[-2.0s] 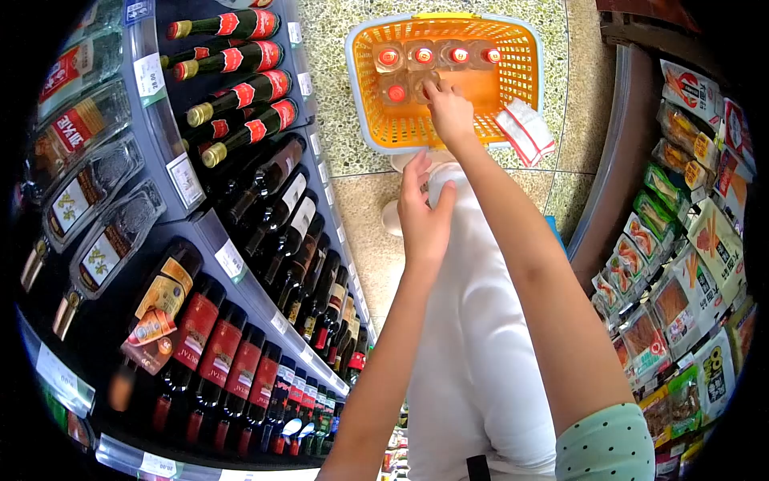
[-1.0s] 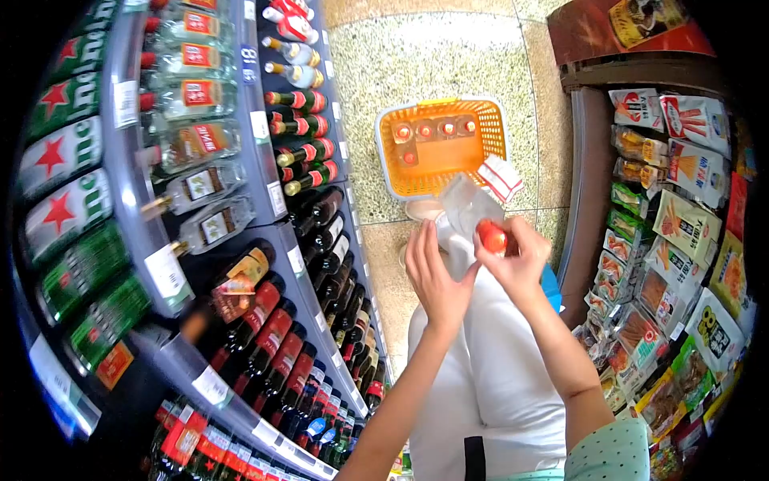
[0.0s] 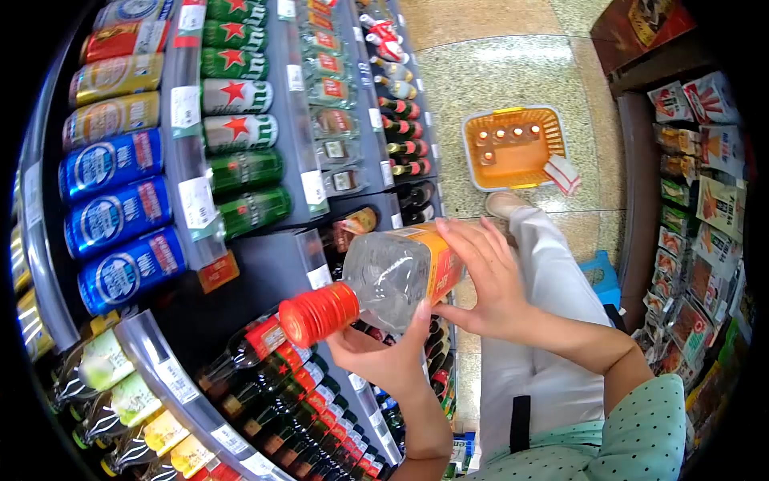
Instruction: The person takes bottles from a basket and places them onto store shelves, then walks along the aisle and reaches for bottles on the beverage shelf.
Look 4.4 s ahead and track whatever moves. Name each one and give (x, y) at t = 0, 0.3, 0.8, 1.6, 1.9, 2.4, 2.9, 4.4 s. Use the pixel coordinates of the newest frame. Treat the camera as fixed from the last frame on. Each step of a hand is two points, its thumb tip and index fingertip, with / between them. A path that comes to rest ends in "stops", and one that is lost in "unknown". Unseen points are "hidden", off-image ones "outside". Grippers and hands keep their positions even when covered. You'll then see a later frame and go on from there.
clear square liquor bottle with red cap and orange label: (390, 274) (327, 334) (250, 327) (230, 287) (220, 292) (209, 283) (207, 279) (219, 278)
left hand: (421, 295)/(329, 287) (366, 345)/(280, 362) (317, 378)/(253, 399) (303, 393)/(262, 404) (300, 391)/(261, 398) (299, 389)/(262, 397) (299, 390)/(264, 398) (439, 268)/(412, 250)
right hand: (432, 305)/(438, 228) (358, 324)/(341, 277) (273, 321)/(244, 285) (265, 292)/(241, 263) (256, 297)/(232, 269) (240, 286)/(219, 262) (237, 277)/(216, 257) (441, 258)/(433, 243)

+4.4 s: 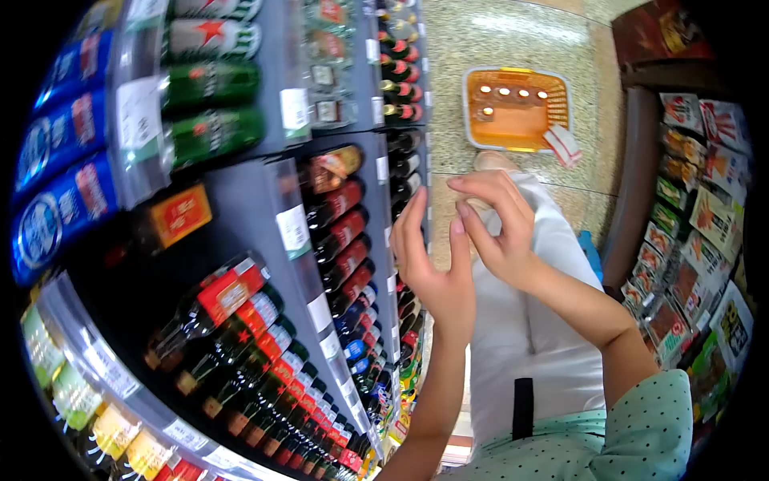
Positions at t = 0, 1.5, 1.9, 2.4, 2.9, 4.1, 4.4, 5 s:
clear square liquor bottle with red cap and orange label: (485, 113) (490, 105) (510, 120) (614, 236) hidden hidden outside (207, 301)
left hand: (455, 221)/(422, 192) (489, 115)/(489, 108) (503, 130)/(495, 125) (638, 375)/(661, 331) unknown
right hand: (461, 207)/(457, 185) (548, 144)/(553, 131) (552, 159)/(560, 127) (595, 244)/(577, 141) unknown

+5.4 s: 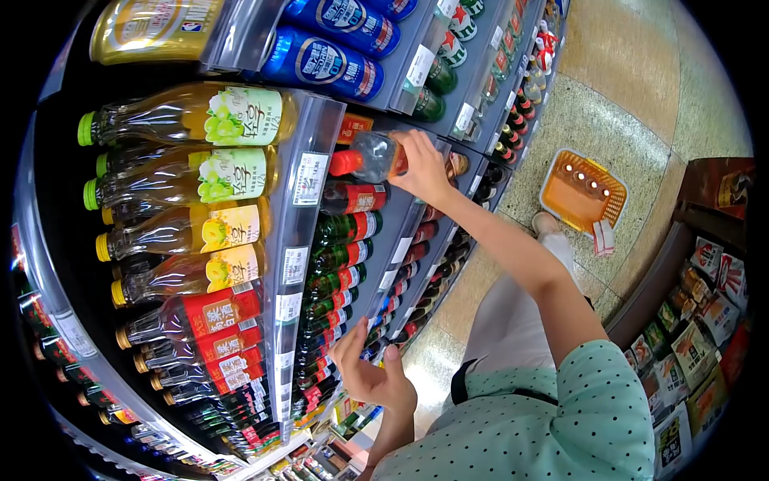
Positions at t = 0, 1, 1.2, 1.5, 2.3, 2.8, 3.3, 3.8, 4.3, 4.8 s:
clear square liquor bottle with red cap and orange label: (373, 158) (352, 136) (351, 136) (351, 135) (351, 135) (366, 138) stops
left hand: (388, 342)/(357, 322) (397, 310)/(356, 291) (396, 309)/(358, 289) (403, 305)/(362, 286) (408, 305)/(361, 288) (441, 291)/(405, 265) (545, 247)/(538, 218) (577, 230)/(574, 213) (573, 230)/(571, 214) (576, 239)/(576, 226)
right hand: (389, 174)/(393, 135) (380, 160)/(381, 124) (381, 158)/(379, 123) (380, 157)/(377, 122) (380, 157)/(379, 122) (426, 186)/(434, 154) (566, 222)/(574, 208) (601, 206)/(608, 194) (602, 193)/(606, 191) (610, 201)/(615, 200)

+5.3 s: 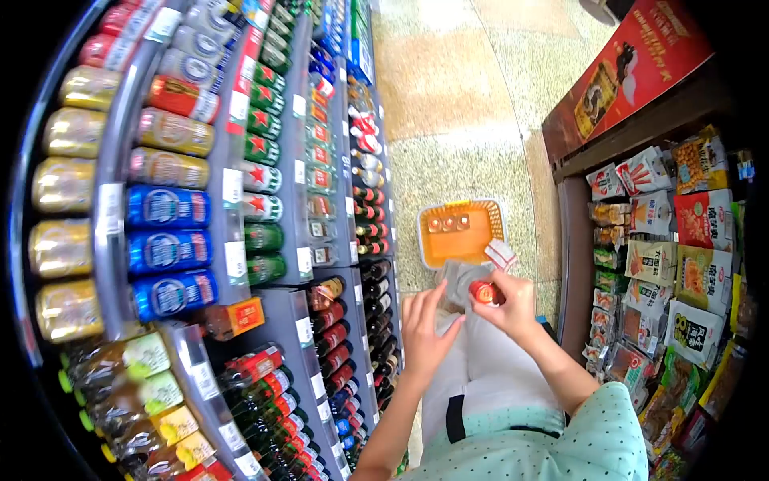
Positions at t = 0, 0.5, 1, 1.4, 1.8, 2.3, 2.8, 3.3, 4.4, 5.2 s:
clear square liquor bottle with red cap and orange label: (469, 286) (424, 364) (374, 409) (326, 432) (319, 426) (312, 396) (264, 343) (248, 324) stops
left hand: (460, 316)/(446, 283) (428, 369)/(408, 354) (384, 444)/(329, 420) outside/(276, 468) (325, 466)/(292, 458) (328, 457)/(265, 455) (318, 454)/(270, 452) (314, 453)/(272, 450) (315, 441)/(284, 431) (320, 439)/(289, 430)
right hand: (472, 301)/(485, 287) (406, 384)/(429, 361) (395, 428)/(400, 361) (359, 432)/(347, 381) (354, 423)/(328, 389) (322, 404)/(300, 376) (277, 351)/(264, 324) (265, 337)/(250, 310) (240, 290)/(237, 297) (228, 295)/(230, 294)

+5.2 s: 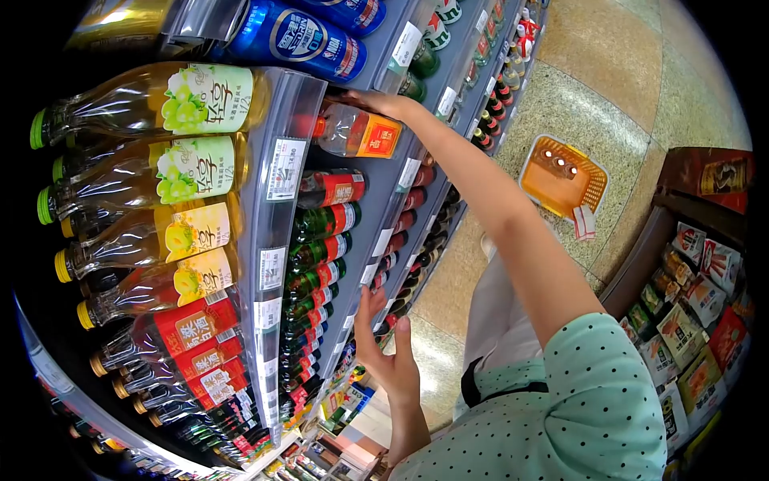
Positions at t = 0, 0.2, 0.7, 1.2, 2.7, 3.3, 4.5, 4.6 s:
clear round liquor bottle with gold cap and red label: (329, 188) (329, 188) (329, 188) (329, 189) (368, 229) (547, 219) (562, 186) (562, 186)
left hand: (401, 314)/(362, 288) (407, 313)/(364, 287) (396, 315)/(361, 288) (392, 307)/(361, 282) (344, 256)/(353, 239) (487, 237)/(522, 238) (546, 157)/(549, 150) (546, 158)/(549, 149)
right hand: (340, 95)/(336, 99) (341, 94)/(337, 96) (400, 156)/(402, 122) (360, 220)/(349, 185) (369, 271)/(358, 258) (558, 259)/(558, 245) (564, 196)/(567, 186) (563, 194)/(567, 185)

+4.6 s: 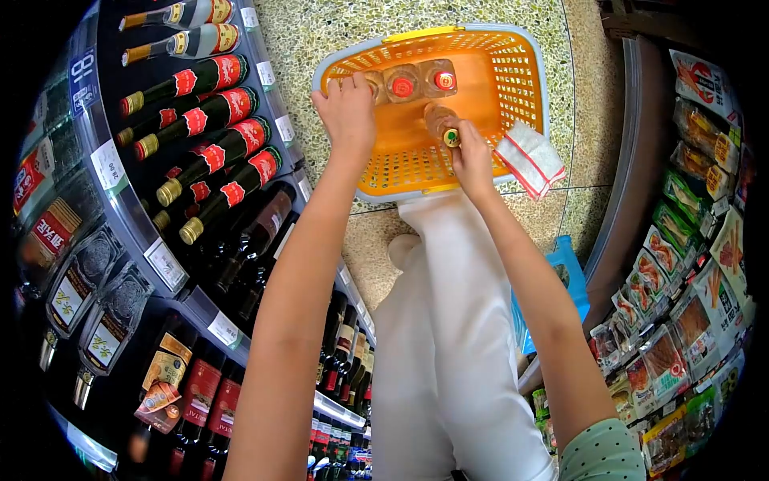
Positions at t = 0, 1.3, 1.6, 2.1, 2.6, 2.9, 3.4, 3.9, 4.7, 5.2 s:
clear square liquor bottle with red cap and orange label: (370, 88) hidden hidden hidden hidden hidden hidden outside outside outside

